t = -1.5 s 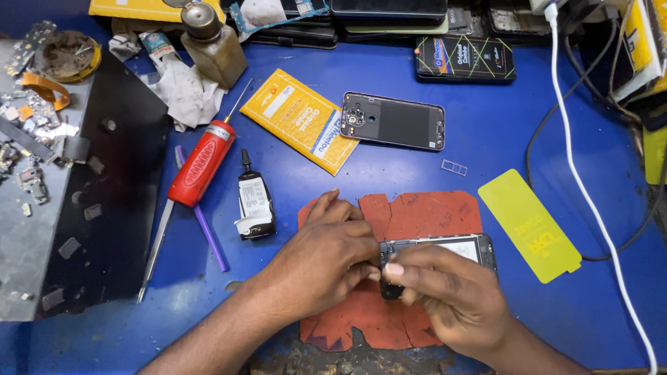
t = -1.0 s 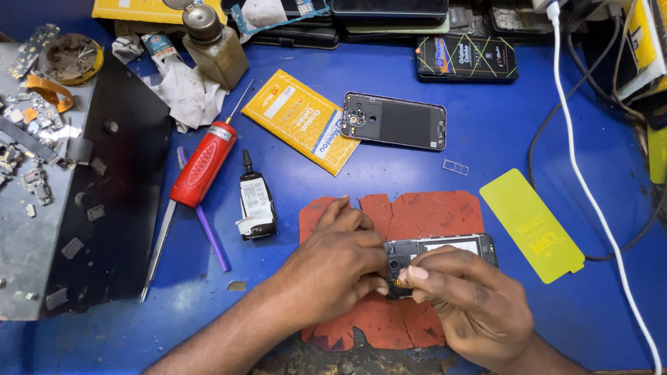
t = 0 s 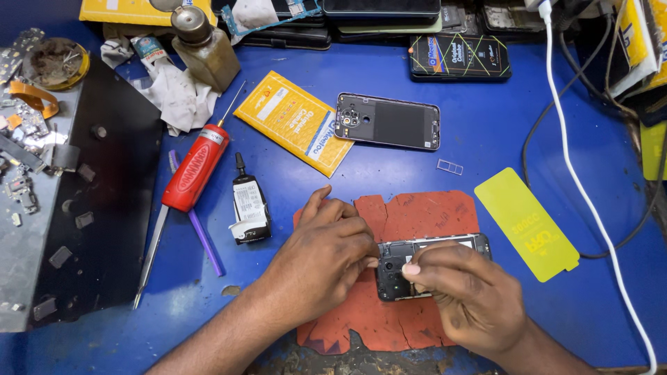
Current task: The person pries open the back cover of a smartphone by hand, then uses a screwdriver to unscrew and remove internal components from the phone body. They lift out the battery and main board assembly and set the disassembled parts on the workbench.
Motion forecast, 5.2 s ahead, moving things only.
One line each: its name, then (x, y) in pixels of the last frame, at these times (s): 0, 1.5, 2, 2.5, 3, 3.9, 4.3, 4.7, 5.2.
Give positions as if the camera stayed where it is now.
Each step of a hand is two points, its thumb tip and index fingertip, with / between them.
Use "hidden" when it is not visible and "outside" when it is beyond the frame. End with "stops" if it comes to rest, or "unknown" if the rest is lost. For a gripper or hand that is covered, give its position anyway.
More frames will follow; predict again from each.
small gold precision screwdriver: hidden hidden hidden hidden (404, 252) (389, 258) (382, 262) hidden hidden
left hand: (366, 263)/(368, 264) (373, 268)/(378, 264) (377, 268)/(379, 261) (375, 272)/(375, 263) (369, 256)/(366, 250) (360, 247)/(360, 245) (363, 244)/(357, 239) (365, 247)/(352, 241) (352, 248)/(360, 244)
right hand: (421, 279)/(413, 266) (420, 290)/(398, 285) (423, 280)/(401, 268) (434, 280)/(413, 261) (419, 253)/(422, 222) (412, 265)/(383, 245) (390, 278)/(365, 272) (399, 265)/(369, 262) (414, 269)/(374, 253)

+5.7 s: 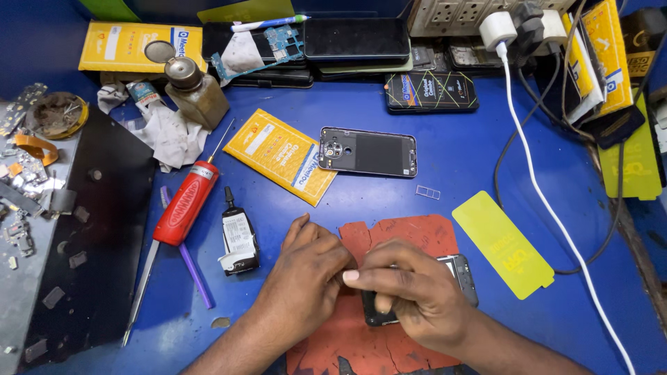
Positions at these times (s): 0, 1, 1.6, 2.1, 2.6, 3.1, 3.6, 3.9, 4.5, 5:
small gold precision screwdriver: hidden (378, 278) (383, 263) hidden hidden hidden (374, 268) (377, 266) (385, 266) (385, 262)
left hand: (337, 278)/(347, 272) (352, 282)/(352, 277) (358, 280)/(353, 274) (351, 281)/(356, 275) (361, 273)/(351, 271) (360, 271)/(353, 270) (363, 277)/(350, 271) (360, 276)/(354, 268) (367, 282)/(364, 274) (363, 280)/(356, 274)
right hand: (382, 293)/(354, 281) (413, 284)/(382, 261) (415, 269)/(388, 241) (390, 282)/(367, 267) (399, 273)/(365, 256) (395, 276)/(367, 260) (397, 270)/(368, 251) (386, 271)/(370, 250) (413, 270)/(389, 245) (407, 263)/(387, 235)

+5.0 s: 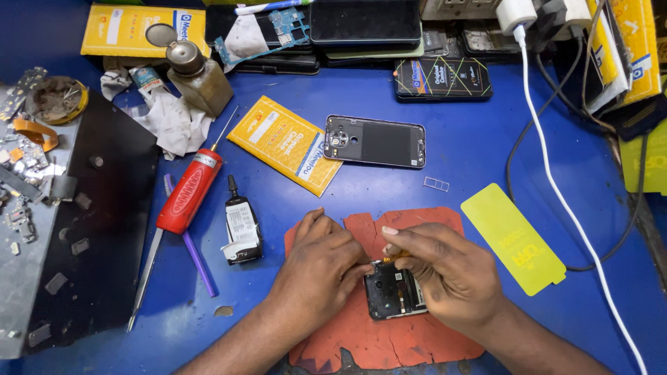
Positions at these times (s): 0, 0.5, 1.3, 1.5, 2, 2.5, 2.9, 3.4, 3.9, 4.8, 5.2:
small gold precision screwdriver: (388, 256) (391, 261) (413, 259) (416, 260) (424, 264) (418, 263) (414, 262) (406, 261) (422, 258) hidden hidden
left hand: (366, 274)/(359, 267) (374, 276)/(367, 270) (356, 253)/(350, 249) (359, 225)/(354, 224) (389, 141)/(393, 141) (372, 180)/(384, 178) (376, 253)/(380, 250) (386, 260)/(386, 257) (396, 268)/(396, 257) (374, 212)/(370, 207) (396, 143)/(393, 137)
right hand: (410, 258)/(391, 229) (410, 265)/(403, 236) (438, 269)/(415, 240) (424, 277)/(404, 265) (425, 268)/(417, 247) (435, 281)/(411, 266) (436, 268)/(411, 250) (429, 265)/(408, 247) (452, 263)/(434, 232) (441, 288)/(414, 284) (441, 287)/(412, 278)

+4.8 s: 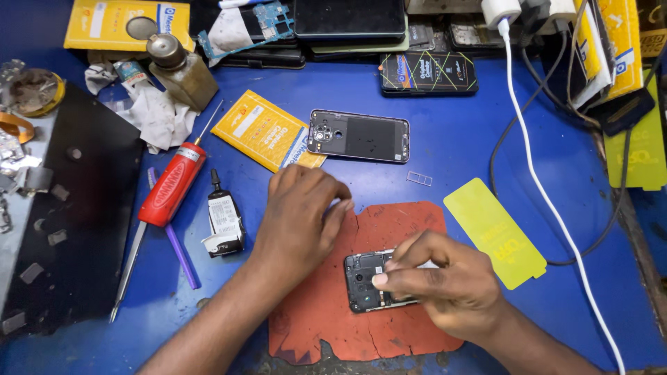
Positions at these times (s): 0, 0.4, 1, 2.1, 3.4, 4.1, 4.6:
small gold precision screwdriver: hidden hidden hidden (392, 266) (423, 242) stops
left hand: (347, 205)/(343, 200) (374, 138)/(371, 131) (357, 260)/(363, 254) (366, 274)/(371, 266) (374, 293)/(372, 262) (369, 282)/(377, 271) (376, 285)/(380, 273)
right hand: (412, 280)/(381, 275) (414, 279)/(381, 270) (405, 278)/(378, 267) (417, 271)/(398, 245) (427, 242)/(429, 215) (426, 238)/(425, 211) (423, 234)/(423, 210)

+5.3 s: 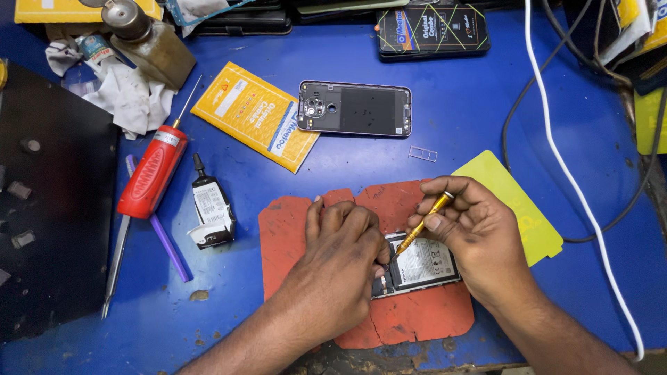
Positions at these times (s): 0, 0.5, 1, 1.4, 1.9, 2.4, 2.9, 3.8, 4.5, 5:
small gold precision screwdriver: (423, 224) (423, 225) (422, 227) (427, 228) (429, 229) (442, 233) (472, 221) (430, 226) (445, 230) (444, 327)
left hand: (371, 270)/(378, 260) (371, 269)/(382, 261) (367, 269)/(380, 263) (369, 270)/(378, 267) (368, 280)/(374, 274) (397, 263)/(390, 253) (368, 110)/(366, 107) (358, 279)/(361, 258) (380, 287)/(383, 277) (377, 279)/(380, 272)
right hand: (427, 217)/(425, 192) (427, 217)/(425, 195) (427, 223)/(428, 201) (432, 226)/(437, 202) (434, 227)/(438, 207) (461, 230)/(475, 213) (484, 216)/(505, 203) (438, 221)/(439, 199) (456, 223)/(461, 199) (436, 338)/(406, 298)

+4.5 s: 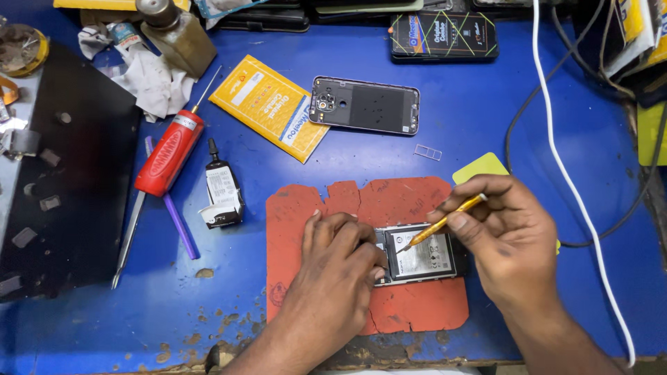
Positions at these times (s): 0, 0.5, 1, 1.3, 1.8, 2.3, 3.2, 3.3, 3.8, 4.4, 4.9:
small gold precision screwdriver: (442, 222) (437, 318) (419, 350) (414, 352) (408, 360) (414, 358) (427, 326) (428, 327) (486, 293) (499, 321) (511, 266)
round purple fingerprint sensor with flex cable: (381, 275) (379, 271) (376, 271) (376, 270) (377, 272) (378, 271) (378, 272) (378, 275) (346, 198) (358, 103) (354, 104)
left hand: (377, 273)/(380, 264) (374, 266)/(378, 259) (369, 269)/(374, 258) (371, 270)/(374, 259) (371, 269)/(374, 259) (369, 270)/(374, 259) (370, 268)/(373, 258) (369, 270)/(373, 259) (330, 193)/(322, 189) (349, 90)/(344, 82) (407, 289)/(419, 224)
right hand: (452, 215)/(459, 193) (427, 327)/(401, 290) (393, 363)/(392, 292) (389, 365)/(386, 288) outside/(385, 293) (384, 367)/(387, 287) (424, 328)/(393, 290) (426, 328)/(390, 289) (484, 280)/(457, 257) (520, 268)/(490, 271) (527, 272)/(543, 241)

